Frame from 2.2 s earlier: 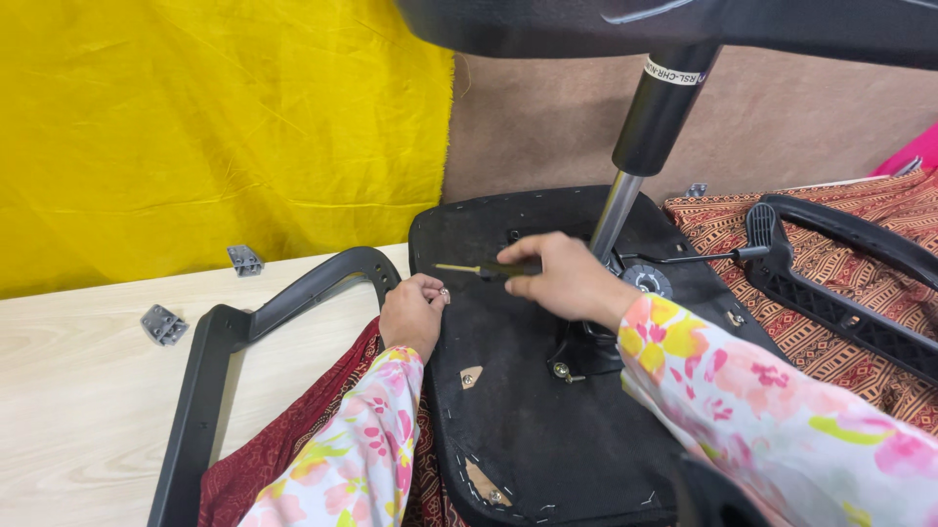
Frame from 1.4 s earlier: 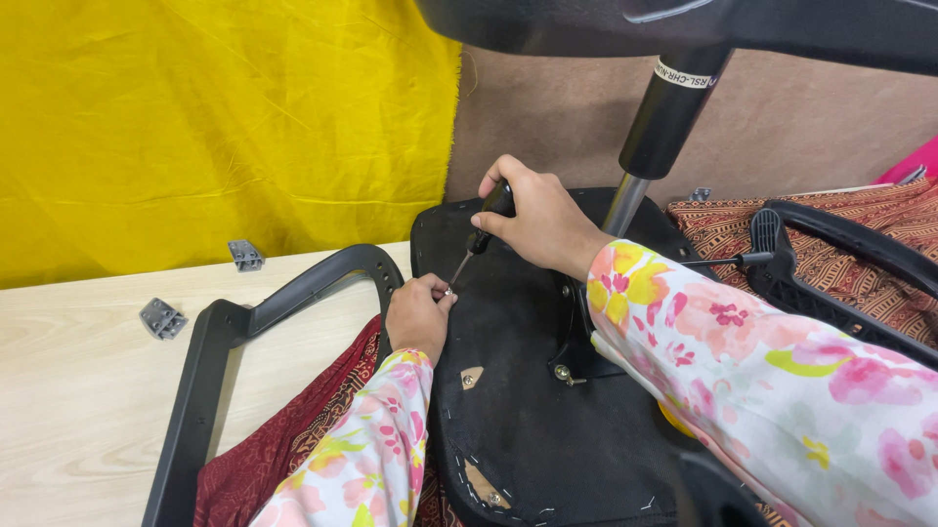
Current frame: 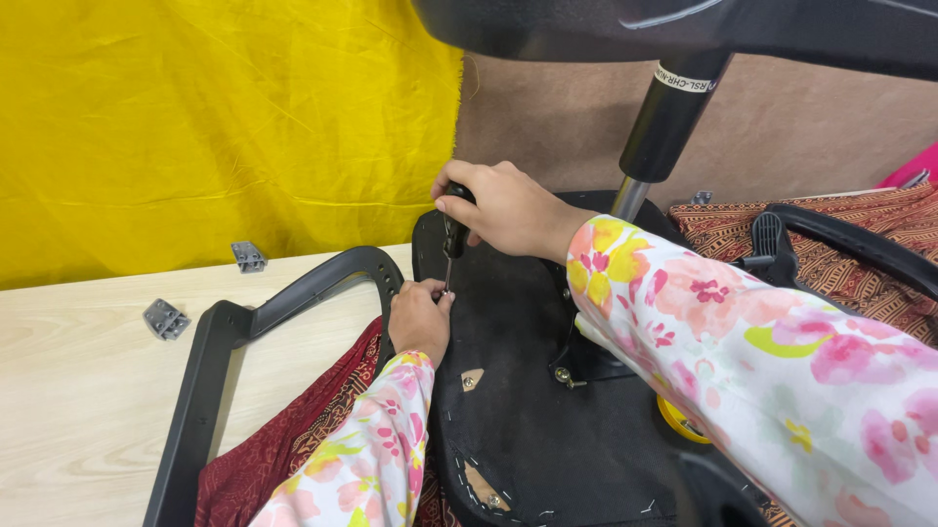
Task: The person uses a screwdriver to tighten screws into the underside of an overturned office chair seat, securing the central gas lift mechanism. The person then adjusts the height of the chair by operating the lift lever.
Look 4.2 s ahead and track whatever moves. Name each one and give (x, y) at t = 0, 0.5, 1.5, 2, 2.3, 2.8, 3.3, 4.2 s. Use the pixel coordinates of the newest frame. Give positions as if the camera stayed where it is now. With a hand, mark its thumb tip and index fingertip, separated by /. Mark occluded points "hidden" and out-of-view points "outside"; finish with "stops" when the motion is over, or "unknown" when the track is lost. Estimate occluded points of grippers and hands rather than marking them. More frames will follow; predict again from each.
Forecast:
left hand: (450, 295)/(443, 288) (457, 312)/(424, 287) (465, 317)/(428, 295) (464, 316)/(427, 294) (464, 317)/(427, 294) (464, 316)/(428, 294) (475, 317)/(437, 298) (490, 375)/(461, 340)
right hand: (449, 201)/(446, 195) (443, 193)/(435, 184) (444, 191)/(442, 180) (451, 185)/(442, 169) (443, 190)/(433, 175) (440, 189)/(430, 177) (440, 194)/(435, 178) (457, 203)/(450, 188)

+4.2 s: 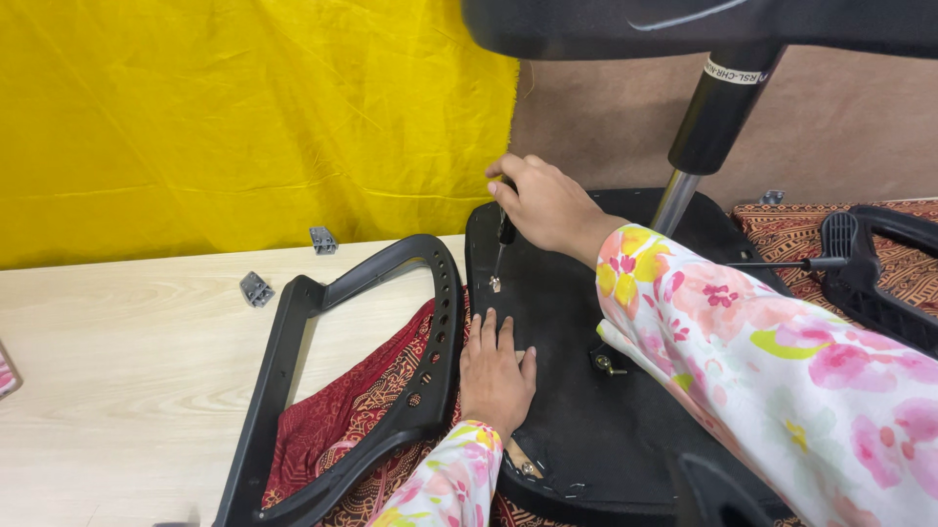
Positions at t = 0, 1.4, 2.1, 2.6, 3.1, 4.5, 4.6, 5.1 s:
left hand: (531, 352)/(504, 319) (537, 363)/(511, 321) (539, 363)/(514, 321) (537, 360)/(513, 321) (536, 359)/(513, 320) (545, 360)/(523, 319) stops
right hand: (504, 188)/(498, 175) (501, 181)/(492, 172) (493, 172)/(482, 164) (504, 177)/(500, 160) (497, 178)/(490, 162) (483, 164)/(486, 160) (480, 163)/(479, 157) (478, 168)/(475, 163)

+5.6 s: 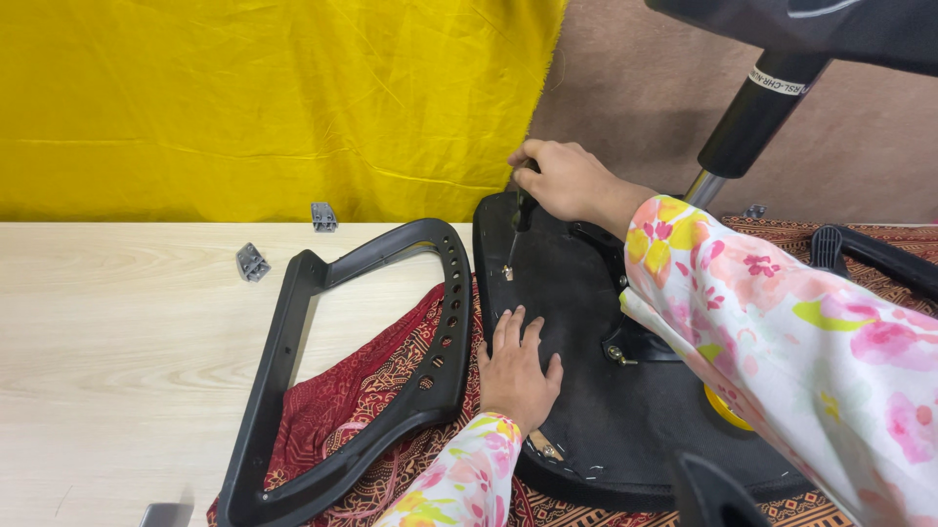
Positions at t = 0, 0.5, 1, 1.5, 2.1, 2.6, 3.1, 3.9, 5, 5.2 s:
right hand: (520, 173)/(518, 162) (528, 165)/(526, 161) (525, 169)/(527, 169) (530, 173)/(526, 172) (523, 180)/(515, 165) (521, 179)/(517, 153) (519, 171)/(518, 154) (528, 178)/(529, 166) (506, 187)/(501, 166) (509, 187)/(497, 159)

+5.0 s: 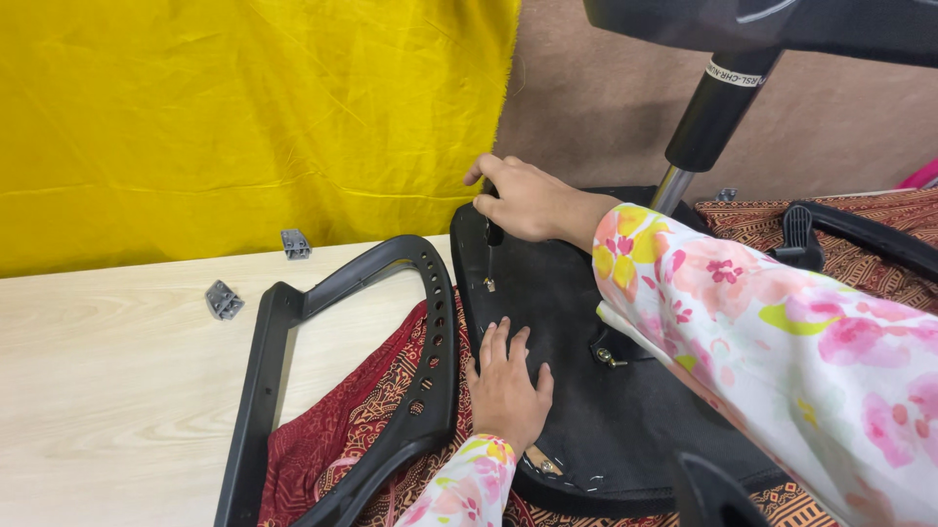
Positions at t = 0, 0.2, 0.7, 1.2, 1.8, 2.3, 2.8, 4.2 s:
black-handled screwdriver: (492, 231) (493, 230) (506, 234) (500, 234) (507, 232) (496, 236) (504, 237) (543, 275)
right hand: (482, 199)/(475, 177) (485, 198)/(470, 170) (498, 193)/(497, 181) (490, 197)/(489, 178) (493, 190)/(502, 187) (490, 205)/(488, 189) (499, 220)/(500, 181) (566, 266)/(571, 269)

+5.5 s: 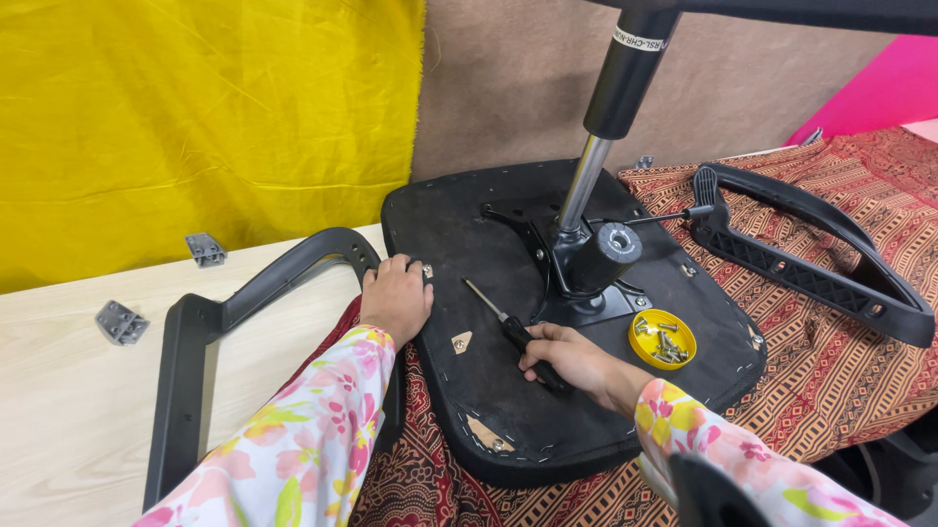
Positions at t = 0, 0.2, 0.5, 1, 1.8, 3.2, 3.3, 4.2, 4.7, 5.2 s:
left hand: (430, 287)/(417, 268) (429, 282)/(417, 273) (432, 273)/(418, 266) (418, 269)/(429, 255) (423, 269)/(425, 251) (437, 272)/(421, 243) (432, 271)/(420, 243) (419, 269)/(428, 244) (429, 269)/(419, 236) (422, 260)/(417, 224)

